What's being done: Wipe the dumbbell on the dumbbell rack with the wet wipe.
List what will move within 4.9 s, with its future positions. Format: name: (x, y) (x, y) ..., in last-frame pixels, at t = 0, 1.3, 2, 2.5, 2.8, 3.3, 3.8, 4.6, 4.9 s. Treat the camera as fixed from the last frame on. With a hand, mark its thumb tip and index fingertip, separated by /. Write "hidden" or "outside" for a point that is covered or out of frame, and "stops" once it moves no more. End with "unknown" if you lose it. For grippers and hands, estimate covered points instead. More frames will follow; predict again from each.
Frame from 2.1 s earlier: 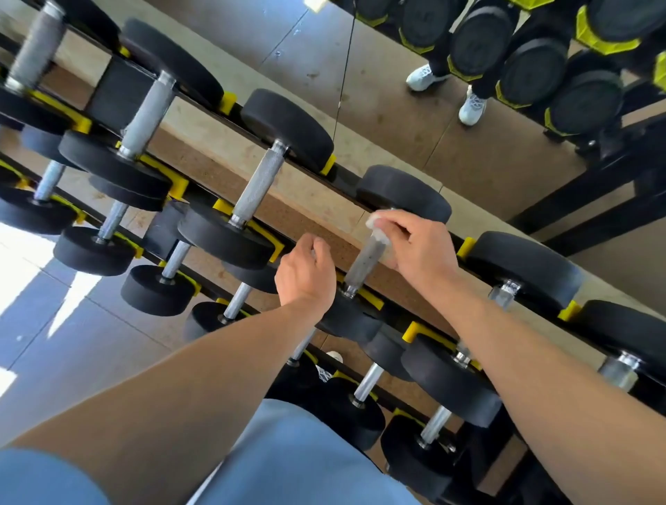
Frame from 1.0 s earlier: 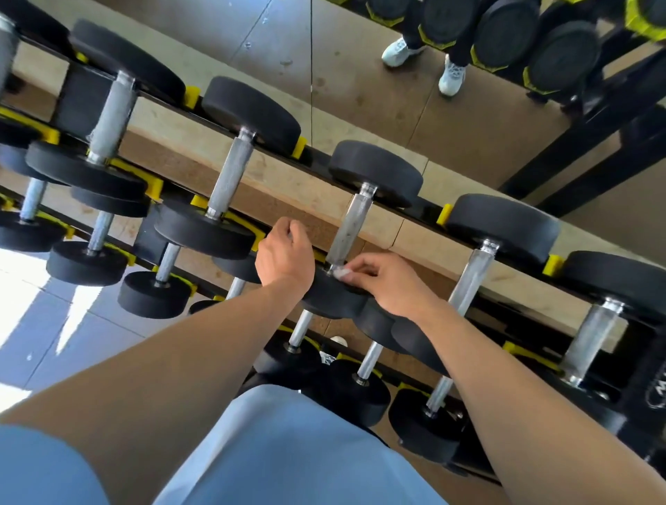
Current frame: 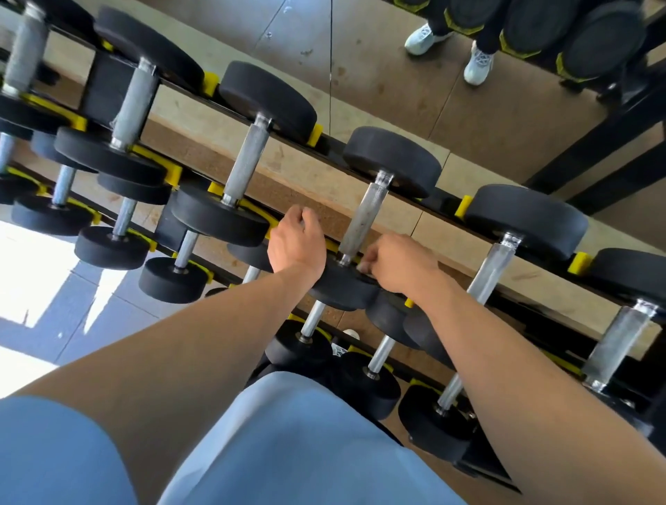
white wet wipe: (362, 269) (359, 220) (366, 202) (349, 227) (356, 202) (362, 210) (366, 251) (363, 230) (352, 257)
right hand: (360, 263)/(362, 261) (360, 221)/(360, 221) (368, 189)/(366, 185) (353, 223)/(353, 220) (361, 214)/(359, 206) (365, 207)/(365, 198) (366, 252)/(364, 248) (364, 235)/(363, 220) (352, 263)/(346, 255)

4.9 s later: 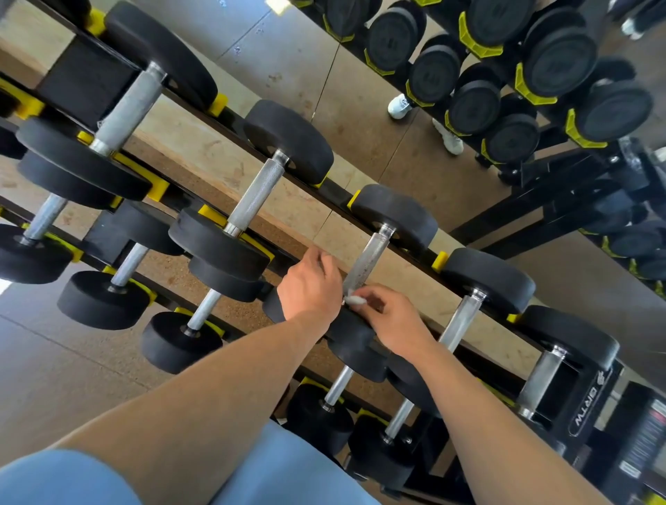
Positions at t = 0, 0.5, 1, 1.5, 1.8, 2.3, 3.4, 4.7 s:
white wet wipe: (355, 300) (364, 284) (361, 307) (456, 349) (502, 406) (485, 429) (493, 429) (495, 393)
left hand: (322, 251)/(328, 265) (319, 251)/(326, 266) (321, 250)/(328, 262) (415, 301)/(403, 313) (499, 407)/(495, 417) (474, 404)/(473, 399) (493, 424)/(487, 418) (490, 404)/(490, 401)
right hand: (355, 305)/(349, 297) (365, 287)/(359, 275) (360, 307)/(350, 305) (471, 351)/(461, 343) (507, 406)/(500, 399) (488, 455)/(480, 449) (515, 429)/(495, 416) (511, 398)/(491, 390)

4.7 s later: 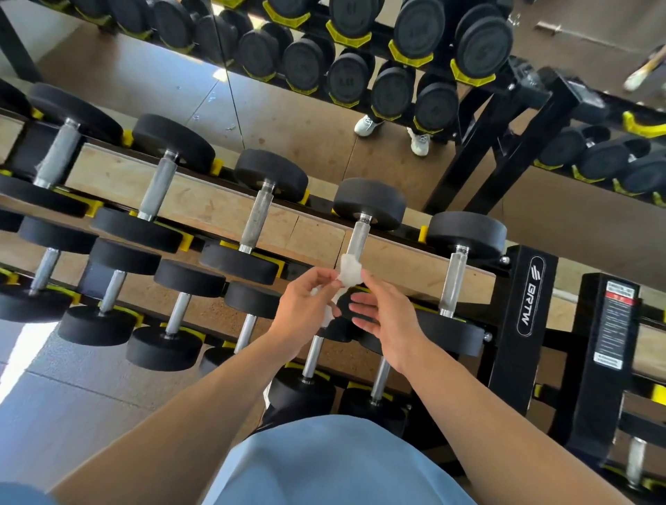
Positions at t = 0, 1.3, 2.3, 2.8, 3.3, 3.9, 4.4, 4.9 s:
white wet wipe: (349, 273) (352, 294) (360, 297) (362, 310) (357, 295) (345, 300) (369, 249) (353, 234)
left hand: (337, 278)/(341, 278) (328, 275)/(339, 283) (358, 284)/(358, 287) (350, 278)/(336, 272) (341, 268)/(344, 274) (350, 290)/(349, 289) (318, 256)/(309, 254) (307, 238)/(314, 242)
right hand: (364, 274)/(359, 278) (396, 287)/(375, 277) (379, 282)/(385, 261) (354, 309)/(360, 304) (362, 296)/(360, 287) (345, 292)/(341, 283) (375, 247)/(381, 237) (356, 242)/(347, 237)

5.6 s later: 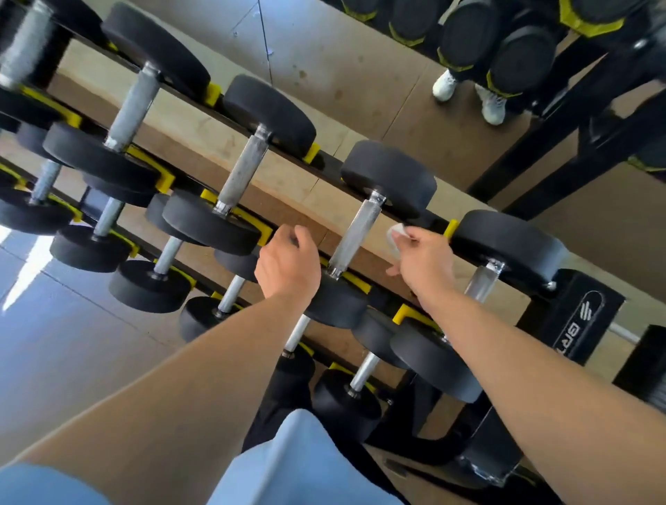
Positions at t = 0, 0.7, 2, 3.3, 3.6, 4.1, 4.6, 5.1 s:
white wet wipe: (396, 236) (354, 195) (335, 273) hidden (340, 200) (329, 262) (380, 215) (340, 251)
right hand: (393, 233)/(388, 231) (381, 207)/(358, 184) (340, 273)/(322, 270) (330, 262)/(326, 268) (361, 209)/(349, 187) (331, 256)/(324, 267) (384, 213)/(378, 215) (354, 242)/(343, 239)

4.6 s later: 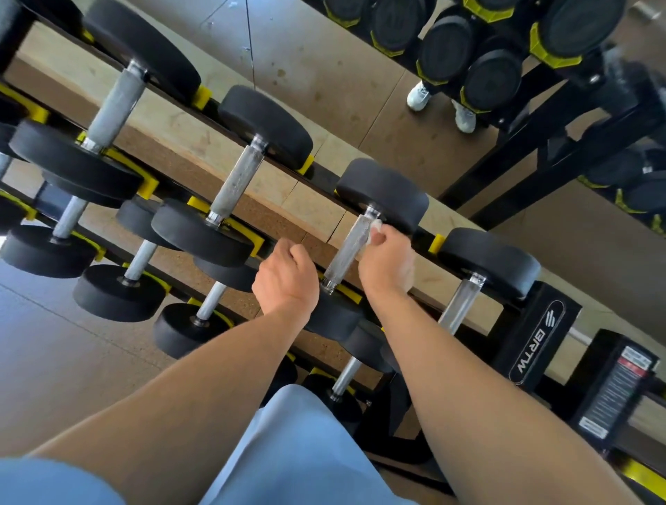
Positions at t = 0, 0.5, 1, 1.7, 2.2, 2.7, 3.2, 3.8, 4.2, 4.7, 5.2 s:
white wet wipe: (375, 230) (338, 266) (369, 279) (325, 283) (462, 336) (465, 280) (452, 329) (472, 367) (454, 352) (453, 358) (444, 353)
left hand: (288, 247)/(301, 257) (289, 246)/(302, 254) (289, 245)/(301, 256) (281, 247)/(295, 253) (355, 277)/(348, 293) (415, 297)/(418, 305) (419, 298)/(425, 306) (393, 320)/(399, 326) stops
right hand: (379, 229)/(372, 230) (352, 258)/(340, 254) (375, 278)/(367, 279) (325, 284)/(316, 288) (480, 336)/(468, 322) (487, 302)/(473, 276) (459, 318)/(446, 315) (473, 360)/(462, 362) (452, 349)/(451, 357) (450, 355)/(453, 356) (445, 355)/(441, 352)

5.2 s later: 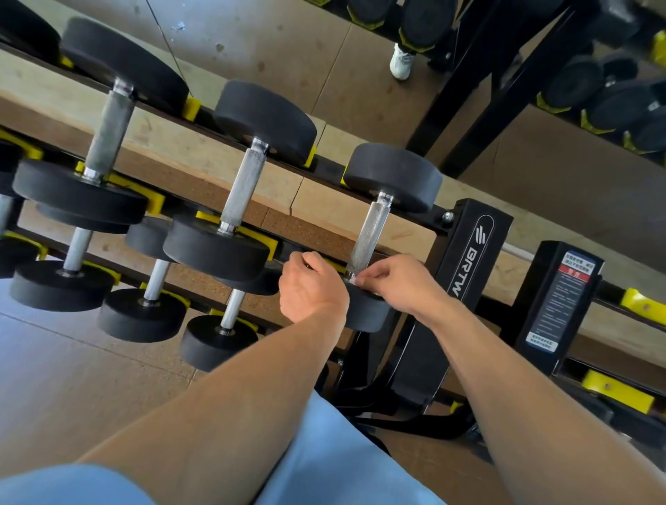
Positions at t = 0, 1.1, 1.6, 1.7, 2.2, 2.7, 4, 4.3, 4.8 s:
white wet wipe: (354, 279) (376, 276) (383, 204) (379, 204) (384, 205) (399, 217) (383, 275) (366, 281) (350, 239)
right hand: (353, 280)/(352, 279) (375, 274)/(371, 268) (392, 212)/(387, 198) (386, 214)/(384, 199) (391, 204)/(392, 198) (395, 211)/(400, 214) (390, 264)/(392, 261) (364, 265)/(363, 263) (354, 225)/(335, 227)

